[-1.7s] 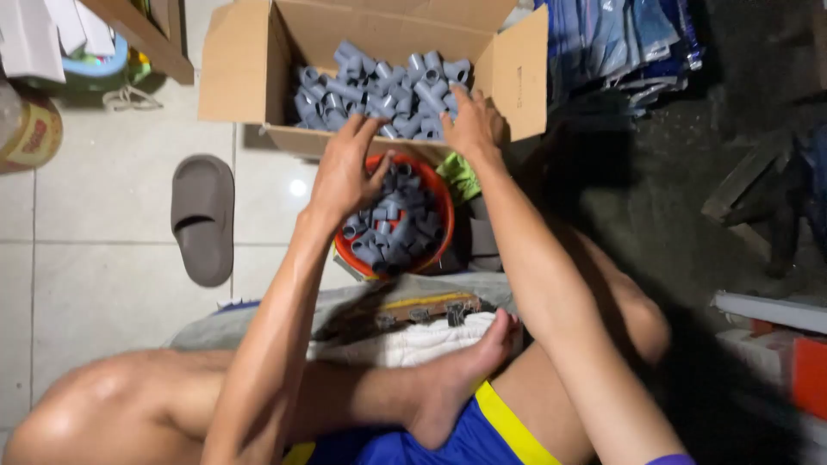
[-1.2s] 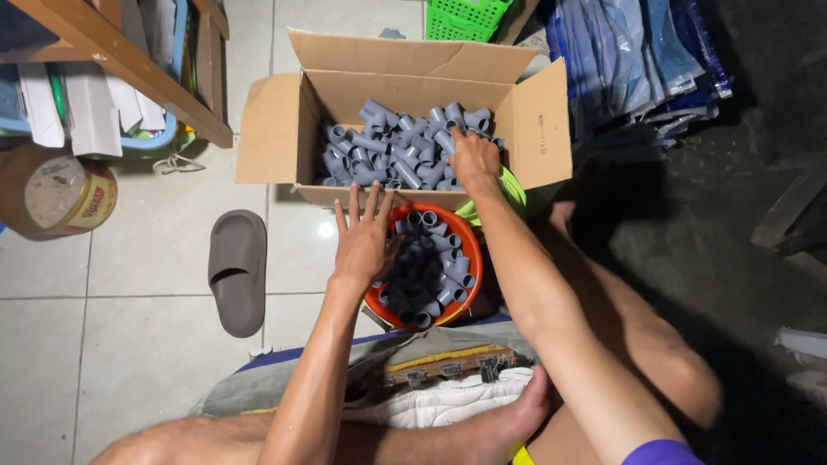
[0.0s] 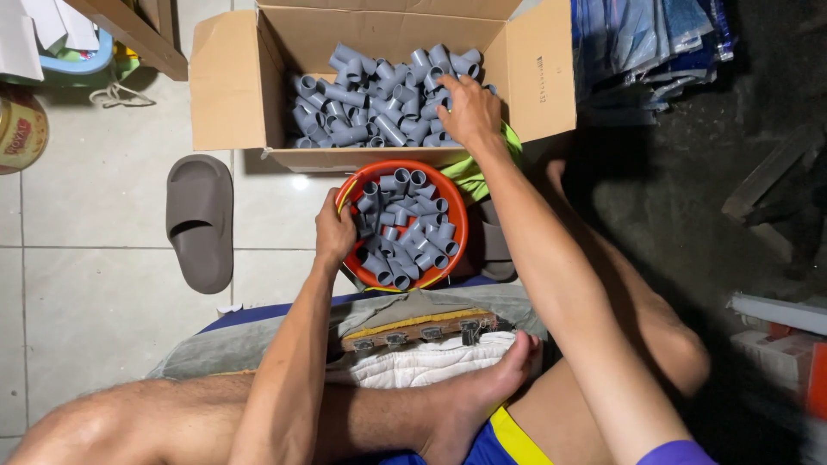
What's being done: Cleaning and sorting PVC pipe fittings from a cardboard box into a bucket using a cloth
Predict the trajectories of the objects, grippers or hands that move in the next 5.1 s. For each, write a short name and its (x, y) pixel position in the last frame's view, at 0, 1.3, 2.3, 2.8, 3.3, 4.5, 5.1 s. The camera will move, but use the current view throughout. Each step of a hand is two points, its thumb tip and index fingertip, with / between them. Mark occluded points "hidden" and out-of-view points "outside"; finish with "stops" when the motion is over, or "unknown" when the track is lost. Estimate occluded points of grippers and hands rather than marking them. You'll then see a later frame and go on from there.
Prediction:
gray PVC tee fitting: (446, 85) (579, 131) (554, 123) (532, 139) (456, 178) (417, 214) (378, 202)
lime green cloth: (481, 168) (481, 168) (481, 168) (481, 168) (481, 168) (452, 250) (529, 231)
left hand: (344, 204)/(352, 195) (357, 239)/(337, 217) (331, 168)/(318, 161) (328, 197)/(333, 194) (420, 197)/(409, 144) (418, 251)/(405, 203) (376, 222)/(363, 175)
right hand: (438, 107)/(439, 79) (594, 135)/(606, 119) (576, 126)/(578, 105) (547, 140)/(550, 123) (479, 181)/(477, 160) (479, 255)/(481, 221) (616, 234)/(618, 184)

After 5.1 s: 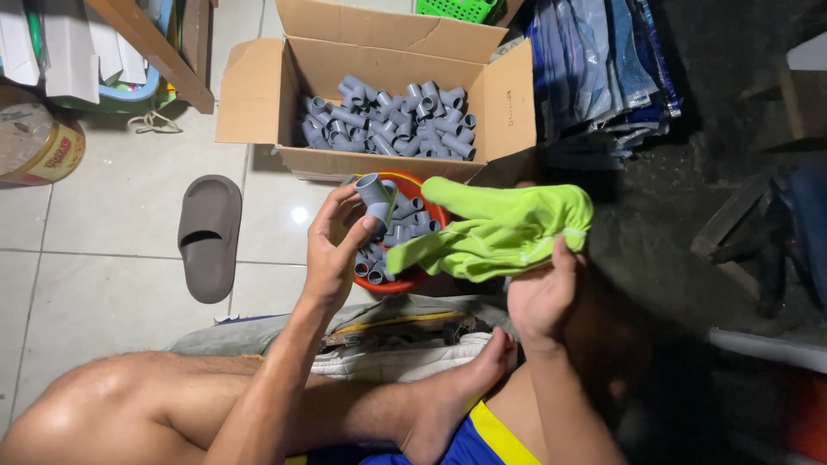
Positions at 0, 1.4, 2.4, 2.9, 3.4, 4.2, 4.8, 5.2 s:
gray PVC tee fitting: (376, 204) (434, 250) (411, 222) (412, 236) (399, 224) (415, 234) stops
lime green cloth: (498, 230) (447, 271) (522, 247) (441, 238) (432, 238) (427, 247) stops
left hand: (374, 218)/(365, 183) (431, 261)/(432, 235) (411, 231)/(410, 212) (417, 253)/(411, 220) (392, 241)/(395, 218) (424, 257)/(417, 220) stops
right hand: (563, 228)/(567, 194) (455, 251)/(463, 234) (565, 241)/(551, 222) (417, 283)/(420, 251) (391, 304)/(412, 257) (441, 264)/(432, 236) (434, 253)/(434, 241) (437, 251)/(438, 237)

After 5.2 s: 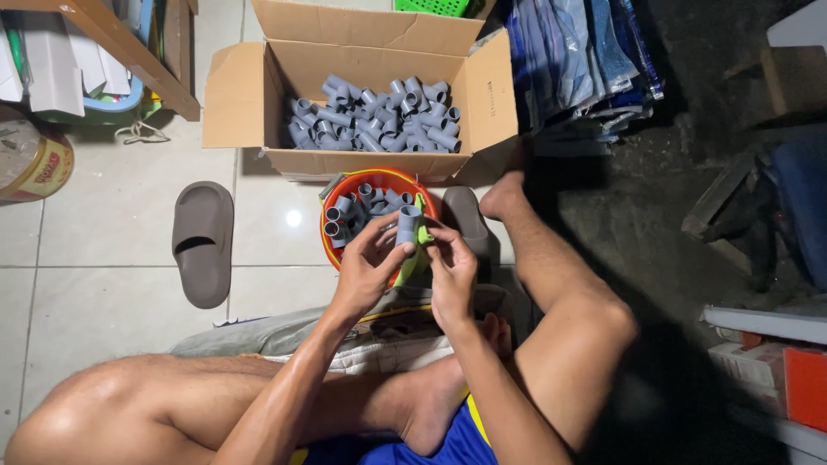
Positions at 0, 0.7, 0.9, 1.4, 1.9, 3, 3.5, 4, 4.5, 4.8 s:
gray PVC tee fitting: (407, 226) (411, 232) (409, 231) (402, 229) (409, 241) (412, 246) (395, 236) (411, 244) (411, 244) (417, 248)
lime green cloth: (419, 243) (425, 247) (416, 259) (407, 259) (426, 251) (429, 244) (405, 261) (427, 241) (423, 234) (432, 235)
left hand: (412, 246)/(405, 212) (421, 253)/(407, 210) (416, 251)/(410, 209) (408, 247)/(401, 211) (418, 259)/(413, 220) (423, 267)/(412, 218) (406, 249)/(386, 215) (424, 265)/(403, 230) (426, 264)/(395, 235) (433, 272)/(401, 239)
right hand: (427, 243)/(427, 229) (431, 237)/(436, 218) (422, 244)/(417, 235) (419, 243)/(417, 233) (427, 253)/(423, 224) (429, 253)/(427, 226) (418, 259)/(416, 241) (431, 247)/(428, 228) (437, 250)/(426, 226) (448, 251)/(437, 226)

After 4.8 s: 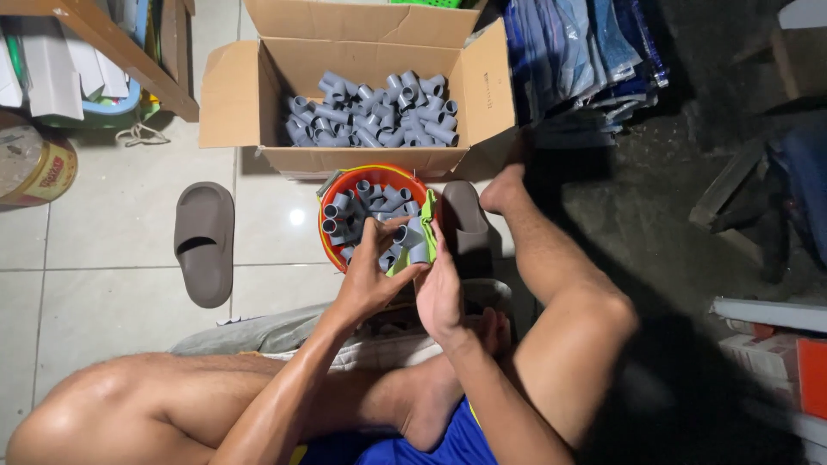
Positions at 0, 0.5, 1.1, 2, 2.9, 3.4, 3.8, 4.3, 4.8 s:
gray PVC tee fitting: (412, 243) (401, 233) (419, 246) (395, 224) (413, 242) (421, 242) (406, 238) (410, 251) (396, 238)
lime green cloth: (428, 230) (414, 241) (419, 227) (414, 245) (394, 254) (396, 254) (411, 262) (402, 233) (407, 240)
left hand: (429, 266)/(396, 234) (418, 261)/(388, 227) (427, 269)/(418, 217) (400, 255)/(390, 199) (424, 276)/(414, 220) (412, 281)/(416, 228) (394, 267)/(409, 221) (400, 266)/(415, 235) (390, 256)/(389, 223)
right hand: (444, 245)/(433, 220) (429, 258)/(419, 227) (438, 241)/(429, 215) (429, 272)/(422, 236) (425, 241)/(427, 220) (406, 238)/(423, 233) (426, 240)/(423, 229) (409, 267)/(407, 244) (415, 252)/(406, 232)

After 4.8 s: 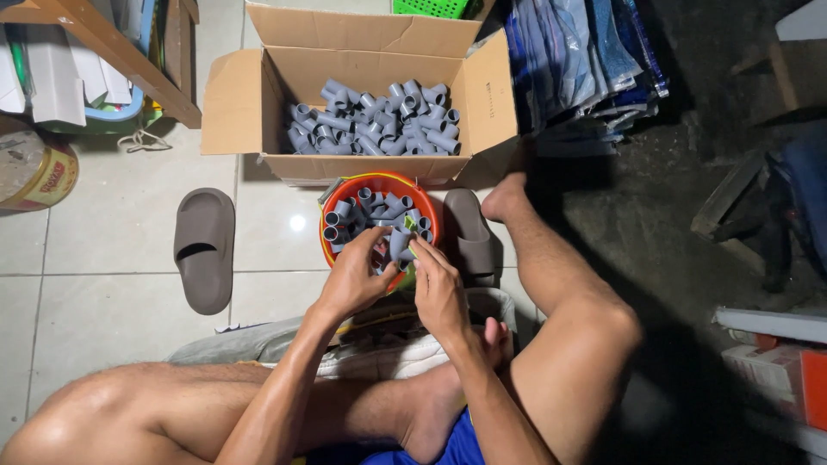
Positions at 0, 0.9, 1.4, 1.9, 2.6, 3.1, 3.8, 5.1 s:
gray PVC tee fitting: (398, 245) (419, 273) (422, 264) (416, 266) (405, 261) (409, 263) (403, 257) (402, 237)
lime green cloth: (410, 248) (407, 268) (406, 278) (402, 281) (401, 290) (399, 277) (391, 290) (415, 236)
left hand: (392, 264)/(392, 230) (402, 280)/(426, 264) unknown
right hand: (418, 260)/(408, 239) (414, 284)/(415, 268) (408, 281)/(429, 251) (405, 285)/(425, 255) (412, 284)/(410, 255) (416, 273)/(407, 256) (411, 275)/(408, 274) (415, 262)/(419, 225)

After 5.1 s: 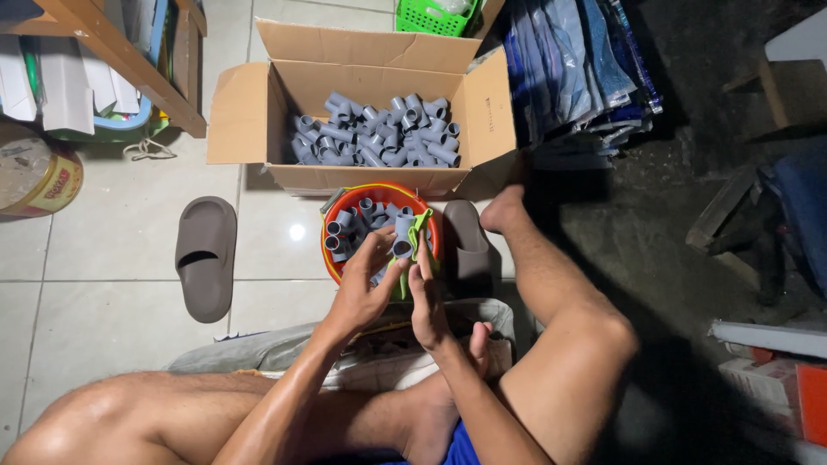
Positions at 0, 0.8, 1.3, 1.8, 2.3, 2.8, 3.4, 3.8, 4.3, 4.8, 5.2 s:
gray PVC tee fitting: (403, 240) (416, 260) (390, 241) (382, 248) (386, 257) (387, 250) (385, 253) (384, 256) (389, 260) (393, 269) hidden
lime green cloth: (416, 240) (416, 242) (400, 262) (407, 255) (407, 279) (416, 273) (411, 274) (390, 295) (404, 289) (408, 292) (434, 249)
left hand: (409, 258)/(398, 243) (418, 286)/(418, 234) (397, 263)/(382, 217) (401, 274)/(385, 225) (402, 280)/(381, 245) (398, 267)/(390, 240) (396, 266)/(388, 243) (399, 270)/(390, 247) (400, 272)/(392, 240) (386, 278)/(392, 268) (372, 252)/(375, 223)
right hand: (416, 265)/(420, 230) (440, 260)/(427, 239) (427, 275)/(416, 259) (403, 271)/(412, 245) (400, 283)/(389, 274) (426, 270)/(422, 250) (419, 264)/(422, 256) (396, 283)/(390, 266) (404, 280)/(401, 276) (418, 274)/(406, 255) (450, 242)/(448, 230)

